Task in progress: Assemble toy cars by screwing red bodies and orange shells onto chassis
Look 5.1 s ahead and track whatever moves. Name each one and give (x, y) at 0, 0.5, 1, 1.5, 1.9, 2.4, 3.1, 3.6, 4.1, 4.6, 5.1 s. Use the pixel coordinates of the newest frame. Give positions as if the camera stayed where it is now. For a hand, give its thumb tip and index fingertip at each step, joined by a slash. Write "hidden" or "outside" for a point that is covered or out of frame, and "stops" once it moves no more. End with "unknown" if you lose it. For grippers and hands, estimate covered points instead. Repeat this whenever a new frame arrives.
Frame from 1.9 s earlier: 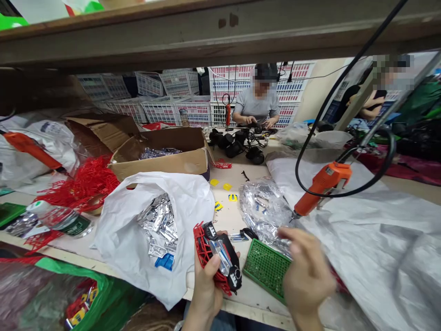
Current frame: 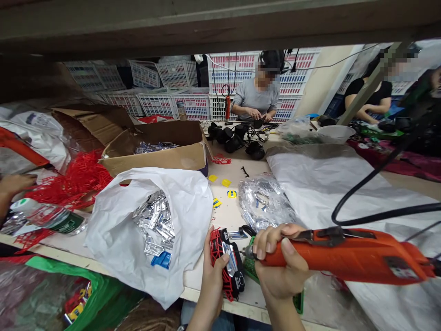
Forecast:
red and black toy car body: (227, 263) (226, 263) (230, 265) (230, 262) (230, 263) (230, 263) (226, 282) (257, 308) (257, 304) stops
orange electric screwdriver: (341, 255) (310, 242) (338, 244) (325, 260) (329, 262) (343, 264) (378, 261) (380, 260) (379, 266) stops
left hand: (225, 249)/(210, 229) (224, 249)/(211, 228) (230, 252)/(215, 228) (228, 249)/(214, 228) (228, 249)/(214, 227) (229, 249)/(216, 227) (239, 300)/(226, 242) (250, 322)/(261, 271) (242, 321)/(261, 271) (239, 323)/(259, 269) (233, 319)/(258, 268)
right hand: (279, 238)/(285, 235) (263, 231)/(269, 232) (282, 235)/(285, 231) (281, 248)/(286, 246) (284, 248)/(290, 246) (284, 251)/(288, 248) (326, 248)/(324, 243) (326, 245)/(321, 244) (317, 248)/(316, 244) (307, 249)/(308, 244) (302, 246)/(306, 244)

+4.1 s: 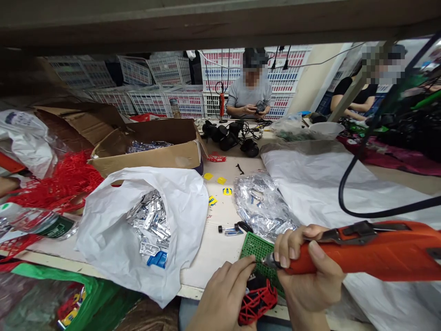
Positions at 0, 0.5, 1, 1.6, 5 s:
red and black toy car body: (254, 297) (255, 295) (253, 296) (223, 271) (265, 307)
orange electric screwdriver: (362, 252) (359, 254) (358, 253) (356, 260) (329, 186)
left hand: (239, 314)/(257, 265) (236, 316)/(255, 263) (231, 312)/(254, 262) (222, 255)/(221, 238) outside/(262, 268)
right hand: (307, 239)/(306, 235) (299, 240)/(299, 236) (294, 238)/(298, 237) (301, 252)/(298, 250) (290, 278)/(282, 279)

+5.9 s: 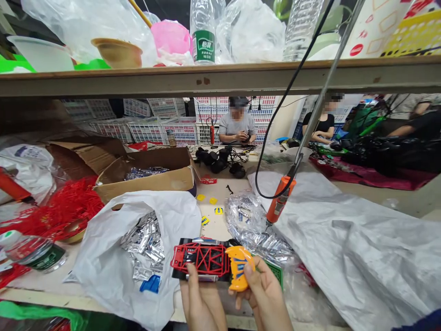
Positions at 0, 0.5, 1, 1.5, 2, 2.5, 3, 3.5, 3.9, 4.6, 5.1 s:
red and black toy car body: (203, 260) (206, 286) (222, 284) (222, 305) (227, 308) stops
orange electric screwdriver: (280, 199) (280, 199) (280, 199) (280, 199) (271, 215) (261, 230) (258, 232) (259, 233) (274, 227) (256, 235) (268, 229)
orange hood shell: (240, 268) (241, 267) (254, 273) (223, 278) (225, 284) stops
left hand: (191, 258)/(189, 244) (190, 269)/(184, 262) (171, 285)/(190, 251) (229, 274)/(229, 271) (228, 277)/(223, 266) (229, 277)/(227, 272) stops
right hand: (245, 262)/(243, 271) (246, 260)/(242, 271) (254, 269)/(248, 259) (269, 235)/(268, 228) (260, 222)/(264, 218) (247, 237)/(248, 237) (245, 238)/(247, 238) (245, 239)/(246, 238) (260, 238)/(258, 233) (243, 248)/(243, 246) (256, 241)/(255, 236)

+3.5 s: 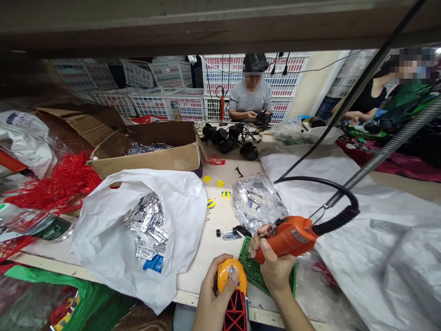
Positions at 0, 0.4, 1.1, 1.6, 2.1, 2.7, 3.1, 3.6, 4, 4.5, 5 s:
orange electric screwdriver: (287, 239) (341, 256) (299, 259) (323, 253) (289, 238) (344, 259) (319, 260) (329, 259) (317, 257) (315, 261) (291, 234)
right hand: (259, 235)/(260, 232) (287, 244)/(283, 235) (261, 253)/(259, 249) (280, 247)/(275, 237) (263, 233)/(265, 232) (304, 254)/(292, 246) (287, 257)/(277, 249) (291, 258)/(282, 248) (279, 255)/(273, 247) (280, 262)/(271, 251) (264, 231)/(266, 228)

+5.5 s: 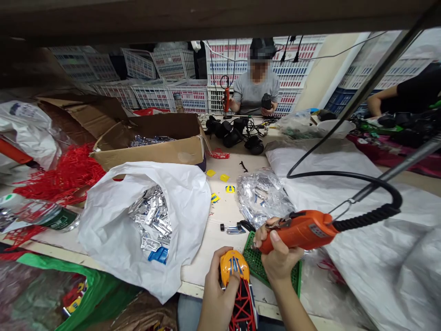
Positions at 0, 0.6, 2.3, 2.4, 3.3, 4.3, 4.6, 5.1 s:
red and black toy car body: (240, 294) (241, 298) (224, 265) (225, 265) (224, 262) (223, 262) (223, 260) (227, 260)
orange electric screwdriver: (298, 232) (310, 259) (331, 222) (339, 212) (325, 185) stops
orange hood shell: (234, 267) (232, 267) (220, 236) stops
yellow roof piece with blue markings: (230, 188) (230, 188) (230, 188) (230, 188) (227, 198) (220, 259) (222, 259) (228, 261)
left hand: (237, 266)/(233, 251) (240, 267)/(234, 253) (223, 237)/(218, 226) (223, 235)/(219, 224) (220, 234)/(218, 224) (215, 231)/(216, 222) (225, 260)/(213, 218) (230, 261)/(215, 218)
right hand: (271, 229)/(274, 222) (274, 254)/(265, 245) (264, 231)/(268, 213) (240, 219)/(244, 207) (229, 203)/(225, 194) (234, 266)/(219, 263) (243, 273)/(220, 264) (335, 198)/(300, 192)

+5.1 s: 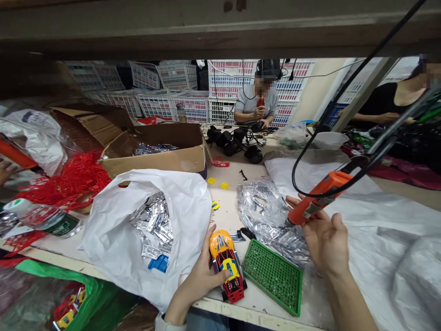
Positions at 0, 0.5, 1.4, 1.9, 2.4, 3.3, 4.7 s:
red and black toy car body: (227, 268) (227, 276) stops
orange electric screwdriver: (319, 197) (315, 230) (303, 233) (296, 235) (298, 236) (301, 239) (259, 239)
left hand: (230, 268)/(215, 225) (227, 275)/(211, 234) (228, 271)/(209, 231) (232, 271)/(210, 232) (234, 275)/(213, 232) (233, 270)/(213, 231) (233, 274)/(217, 233)
right hand: (329, 207)/(297, 201) (285, 232)/(290, 227) (279, 234)/(285, 227) (271, 236)/(276, 226) (277, 236)/(282, 230) (281, 238)/(284, 230) (248, 250)/(246, 241)

